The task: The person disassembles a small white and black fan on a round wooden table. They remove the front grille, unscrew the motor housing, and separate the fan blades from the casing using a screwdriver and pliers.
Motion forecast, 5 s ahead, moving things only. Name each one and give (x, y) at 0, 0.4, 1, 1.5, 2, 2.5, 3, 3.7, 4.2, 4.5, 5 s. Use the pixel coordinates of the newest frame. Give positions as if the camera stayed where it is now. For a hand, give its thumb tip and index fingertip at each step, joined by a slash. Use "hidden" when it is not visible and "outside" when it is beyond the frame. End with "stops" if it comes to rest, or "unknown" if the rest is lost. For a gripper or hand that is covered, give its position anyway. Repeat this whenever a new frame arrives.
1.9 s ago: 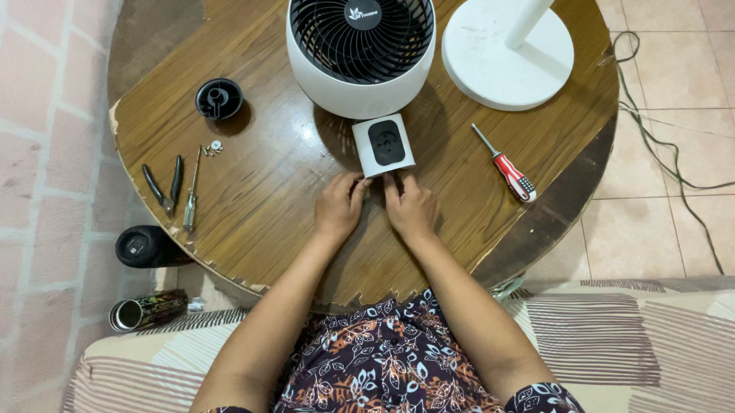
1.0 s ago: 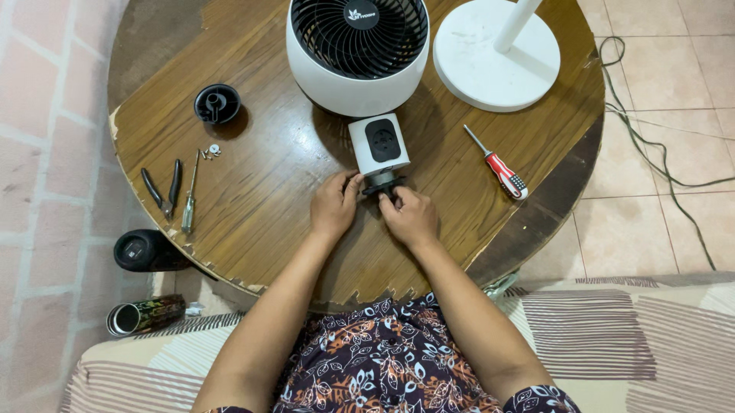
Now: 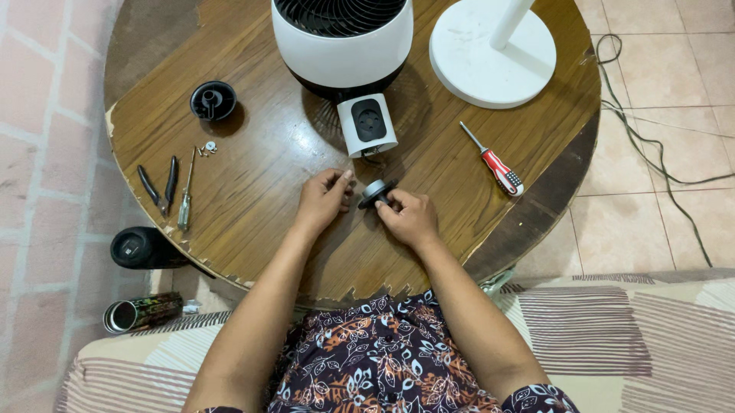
small silver motor on black mounting plate: (376, 193) (372, 199) (363, 214) (347, 206) (342, 192) (347, 191) (348, 190) (350, 189) (349, 189) (345, 191) (350, 197)
left hand: (349, 173)/(353, 181) (359, 204)/(361, 192) (348, 217)/(358, 205) (331, 199)/(338, 201) (322, 184)/(327, 182) (330, 187)/(332, 185) (326, 192)/(330, 183) (330, 188)/(334, 175) (329, 189)/(332, 176) (327, 199)/(330, 171) (351, 212)/(339, 184)
right hand: (378, 203)/(388, 201) (370, 220)/(382, 212) (389, 203)/(373, 173) (377, 206)/(375, 197) (374, 203)/(371, 190) (367, 208)/(372, 178) (366, 208)/(374, 181) (370, 210)/(369, 204) (364, 216)/(366, 207) (363, 214)/(366, 188) (369, 206)/(370, 199)

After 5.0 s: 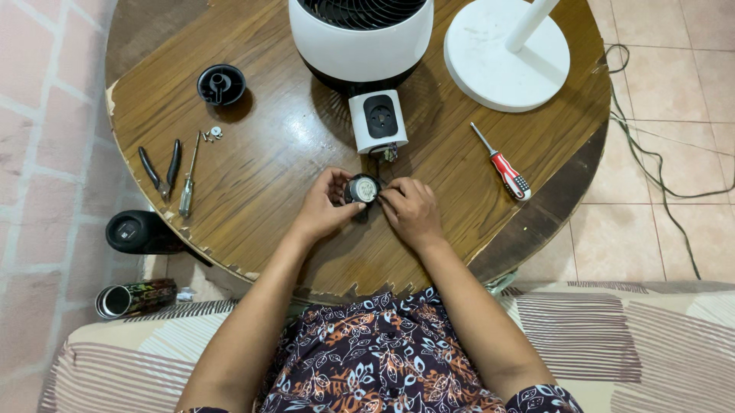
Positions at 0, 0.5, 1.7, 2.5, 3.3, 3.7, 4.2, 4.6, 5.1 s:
small silver motor on black mounting plate: (363, 190) (357, 185) (356, 175) (335, 173) stops
red and white handled screwdriver: (505, 168) (505, 168) (501, 166) (415, 186) (386, 184) stops
left hand: (363, 205)/(353, 177) (355, 200)/(346, 176) (374, 180)/(346, 165) (349, 178)/(331, 162) (342, 176)/(322, 160) (343, 175)/(323, 159) stops
right hand: (382, 200)/(384, 194) (381, 201)/(378, 181) (486, 186)/(499, 163) (415, 196)/(425, 190) (390, 195)/(400, 185) stops

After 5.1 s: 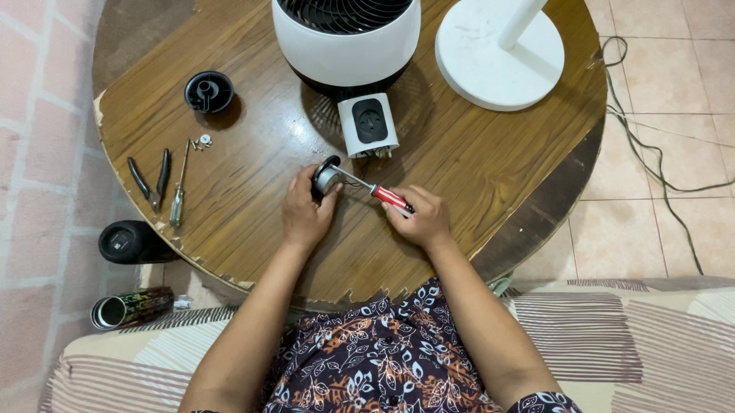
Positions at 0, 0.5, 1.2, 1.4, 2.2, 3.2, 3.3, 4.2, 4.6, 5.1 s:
right hand: (385, 202)/(393, 190) (388, 203)/(382, 203) (389, 218)/(382, 188) (393, 204)/(389, 189) (392, 215)/(393, 188) (398, 204)/(382, 201) (394, 208)/(383, 201) (396, 216)/(392, 197) (396, 208)/(385, 206) (393, 217)/(395, 192)

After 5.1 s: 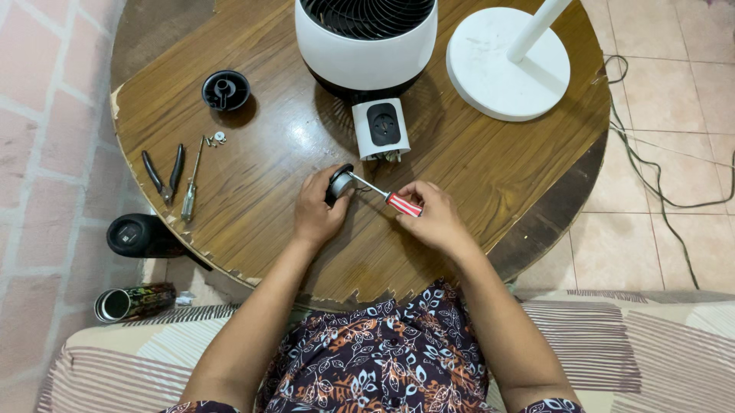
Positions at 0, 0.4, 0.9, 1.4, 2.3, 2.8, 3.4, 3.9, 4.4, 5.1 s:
small silver motor on black mounting plate: (340, 184) (341, 185) (341, 185) (343, 185) (342, 185) (340, 183) (348, 182) (353, 182) stops
red and white handled screwdriver: (393, 200) (394, 198) (393, 200) (395, 201) (396, 201) (402, 200) (394, 201) (393, 203) (442, 184) (474, 167)
right hand: (402, 216)/(405, 192) (405, 215)/(403, 196) (404, 211)/(400, 200) (398, 216)/(401, 185) (402, 218)/(401, 195) (407, 216)/(412, 198) (401, 217)/(403, 197) (401, 217)/(399, 199) (448, 197)/(450, 180) (477, 183)/(485, 170)

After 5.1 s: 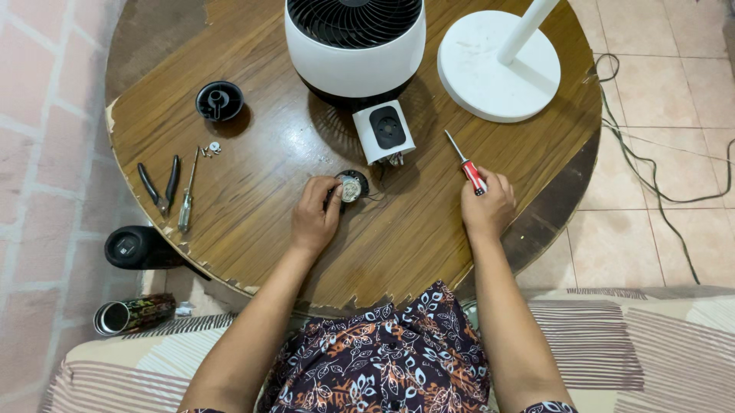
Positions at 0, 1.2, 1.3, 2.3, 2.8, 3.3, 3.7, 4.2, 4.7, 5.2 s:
left hand: (341, 188)/(337, 183) (310, 180)/(309, 178) (310, 183)/(311, 184) (238, 208)/(244, 203) (213, 191)/(212, 191) (213, 187)/(213, 191) (218, 187)/(217, 191) (229, 193)/(227, 197) (245, 194)/(241, 189) (359, 194)/(335, 178)
right hand: (472, 183)/(479, 170) (407, 206)/(413, 193) (384, 210)/(387, 198) (246, 203)/(245, 200) (230, 171)/(232, 169) (196, 147)/(199, 144) (209, 149)/(208, 144) (246, 185)/(244, 178) (308, 210)/(306, 205) (412, 177)/(414, 173)

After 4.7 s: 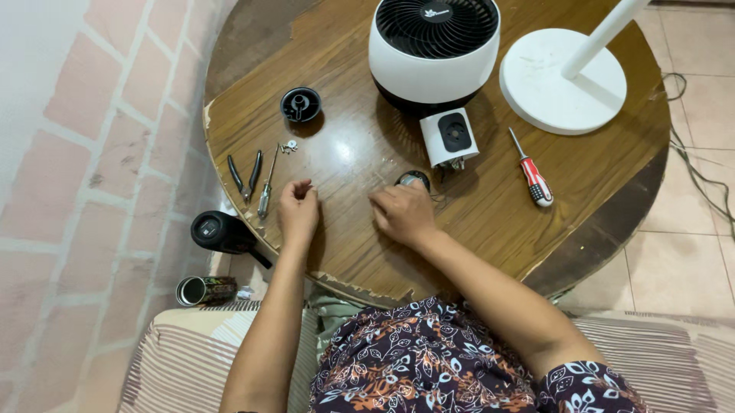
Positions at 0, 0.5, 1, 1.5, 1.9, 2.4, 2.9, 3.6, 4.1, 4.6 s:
small silver motor on black mounting plate: (413, 180) (415, 184) (408, 172) (396, 168) (388, 170) (395, 175) stops
red and white handled screwdriver: (531, 172) (531, 172) (527, 169) (518, 176) (471, 186) (442, 193) stops
left hand: (312, 188)/(308, 183) (420, 194)/(397, 178) (423, 180)/(406, 179) (409, 172)/(396, 165) (399, 175)/(386, 164) (407, 184)/(396, 170) (407, 181)/(387, 168) (404, 182)/(391, 165) stops
right hand: (374, 205)/(373, 200) (477, 180)/(479, 176) (528, 186)/(549, 169) (526, 186)/(542, 174) (484, 197)/(492, 185) (459, 202)/(466, 189) (457, 202)/(464, 191) (455, 204)/(462, 192) (456, 203)/(462, 192) (453, 207)/(455, 194)

